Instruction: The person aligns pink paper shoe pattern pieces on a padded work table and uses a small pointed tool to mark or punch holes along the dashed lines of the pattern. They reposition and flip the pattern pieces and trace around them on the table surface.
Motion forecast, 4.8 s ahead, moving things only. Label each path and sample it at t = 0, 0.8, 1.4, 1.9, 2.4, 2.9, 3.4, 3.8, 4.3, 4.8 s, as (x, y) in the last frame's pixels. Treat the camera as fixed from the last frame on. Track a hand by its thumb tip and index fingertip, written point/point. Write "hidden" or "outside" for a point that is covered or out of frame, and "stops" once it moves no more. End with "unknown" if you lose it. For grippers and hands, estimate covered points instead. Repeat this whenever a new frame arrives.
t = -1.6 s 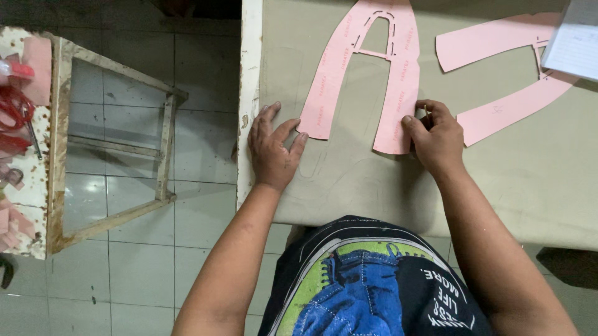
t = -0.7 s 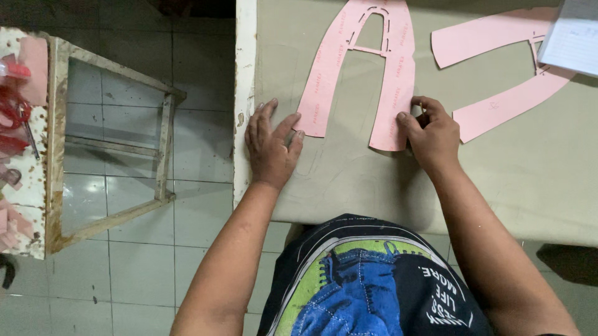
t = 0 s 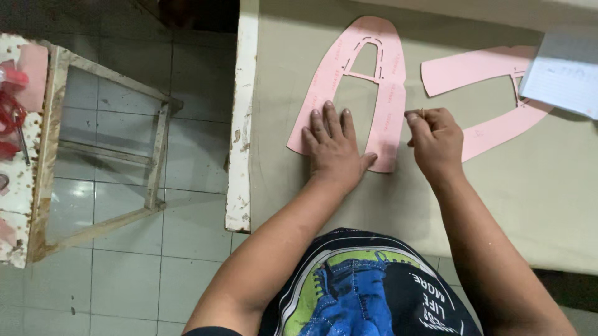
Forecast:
thin gold marking pen: (421, 113) hidden hidden (415, 17) (417, 16) (420, 16) (414, 20) (410, 23) (406, 26) (407, 28)
left hand: (374, 155)/(344, 108) (375, 145)/(358, 113) (382, 157)/(354, 111) (383, 159)/(353, 113) (385, 160)/(354, 112) (386, 159)/(355, 112) (307, 155)/(293, 131) (311, 159)/(293, 131) stops
right hand: (412, 115)/(408, 116) (299, 143)/(300, 134) (373, 47)/(365, 35) (386, 35)/(405, 14) (390, 37)/(403, 21) (392, 37)/(410, 18) (389, 39)/(409, 15) (386, 39)/(407, 20) (387, 41)/(404, 26) (389, 42)/(403, 20)

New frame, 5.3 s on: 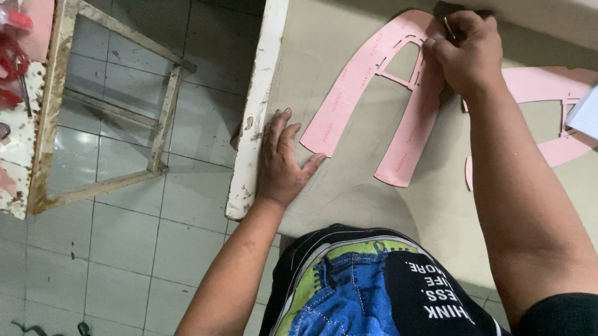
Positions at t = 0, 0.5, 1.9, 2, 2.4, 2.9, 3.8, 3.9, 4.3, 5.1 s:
thin gold marking pen: (449, 28) (449, 28) (449, 26) (449, 26) (446, 28) hidden hidden hidden hidden outside
left hand: (322, 156)/(297, 124) (323, 157)/(298, 126) (322, 158)/(319, 138) (322, 158)/(318, 138) (336, 154)/(322, 136) (383, 158)/(357, 114) (398, 152)/(379, 117) (399, 151)/(381, 115) (392, 161)/(401, 117) (387, 161)/(400, 122)
right hand: (428, 40)/(447, 18) (428, 37)/(445, 25) (429, 43)/(450, 18) (428, 41)/(447, 20) (423, 41)/(448, 16) (358, 84)/(359, 85) (336, 127)/(332, 110) (319, 138)/(317, 129) (380, 35)/(385, 37) (428, 4)/(433, 4)

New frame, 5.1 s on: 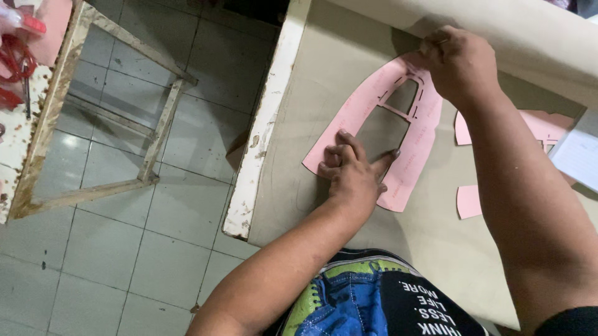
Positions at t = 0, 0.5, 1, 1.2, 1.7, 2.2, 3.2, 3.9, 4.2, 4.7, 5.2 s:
thin gold marking pen: (439, 42) (461, 75) (449, 126) (443, 153) (419, 207) (412, 215) (386, 190) (420, 133) (423, 142) (428, 128) (427, 118)
left hand: (381, 185)/(395, 148) (381, 183)/(393, 147) (378, 183)/(391, 146) (376, 182)/(388, 145) (371, 179)/(386, 141) (373, 180)/(387, 141) (355, 158)/(353, 119) (328, 139)/(346, 104) (327, 141)/(354, 99) (333, 142)/(352, 100) (335, 144)/(352, 102)
right hand: (424, 44)/(429, 44) (450, 78)/(451, 79) (440, 127)/(442, 125) (433, 152)/(433, 150) (410, 206)/(411, 202) (405, 214)/(407, 211) (380, 193)/(383, 189) (413, 132)/(414, 132) (413, 140)/(414, 140) (423, 125)/(422, 124) (422, 116)/(421, 117)

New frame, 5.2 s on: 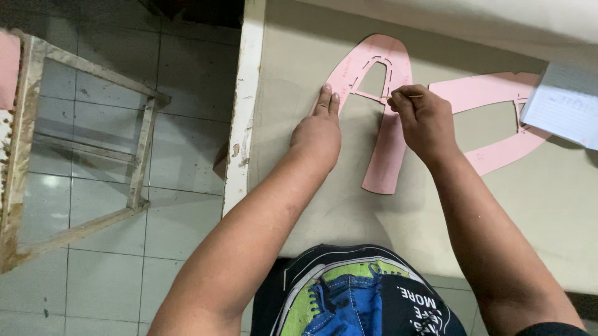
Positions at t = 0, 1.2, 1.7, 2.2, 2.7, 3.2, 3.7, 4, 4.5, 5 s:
thin gold marking pen: (404, 97) (395, 52) (379, 85) (375, 92) (371, 93) (357, 134) (344, 173) (323, 168) (320, 171) (325, 129)
left hand: (320, 137)/(329, 94) (316, 140)/(335, 96) (322, 135)/(335, 94) (321, 137)/(336, 94) (314, 155)/(335, 94) (319, 117)/(340, 87) (314, 121)/(342, 83) (317, 114)/(343, 82) (312, 129)/(342, 84) (341, 167)/(343, 150)
right hand: (399, 96)/(398, 97) (384, 53)/(388, 55) (373, 87)/(374, 85) (368, 93)/(369, 90) (362, 98)/(364, 92) (344, 143)/(344, 136) (342, 180)/(339, 172) (318, 170)/(310, 164) (316, 176)/(313, 169) (320, 134)/(318, 131)

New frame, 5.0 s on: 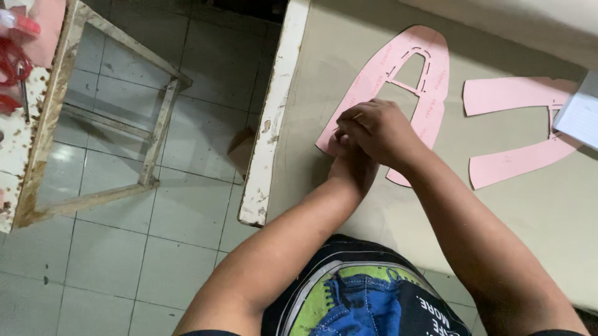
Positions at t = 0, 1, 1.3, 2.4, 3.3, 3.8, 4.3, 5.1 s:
thin gold marking pen: (350, 119) (408, 62) (407, 61) (434, 41) (441, 51) (437, 59) (440, 67) (430, 88)
left hand: (357, 162)/(361, 146) (357, 114)/(368, 87) (360, 115)/(367, 86) (369, 111)/(389, 80) (377, 114)/(404, 94) (365, 111)/(393, 99) (363, 112)/(395, 97) (360, 115)/(395, 97)
right hand: (345, 124)/(343, 121) (402, 63)/(402, 63) (399, 64)/(400, 62) (421, 45)/(424, 44) (430, 53)/(430, 50) (427, 63)/(427, 62) (429, 65)/(431, 64) (423, 88)/(425, 86)

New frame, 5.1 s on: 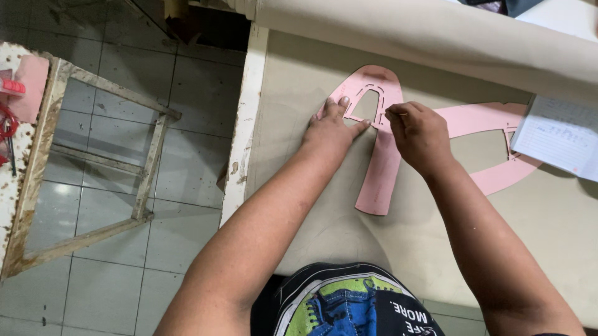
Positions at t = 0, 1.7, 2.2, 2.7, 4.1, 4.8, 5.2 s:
pink U-shaped paper shoe pattern: (362, 120) (362, 120) (360, 122) (343, 117) (241, 150) (236, 135) (237, 135)
thin gold marking pen: (397, 114) (364, 111) hidden hidden (413, 107) (404, 83) (416, 98)
left hand: (336, 142)/(368, 122) (301, 157)/(329, 127) (322, 153)/(326, 114) (309, 154)/(286, 122) (266, 179)/(287, 175) (255, 179)/(286, 176) (255, 175)/(288, 173)
right hand: (390, 115)/(392, 112) (355, 114)/(357, 111) outside unknown

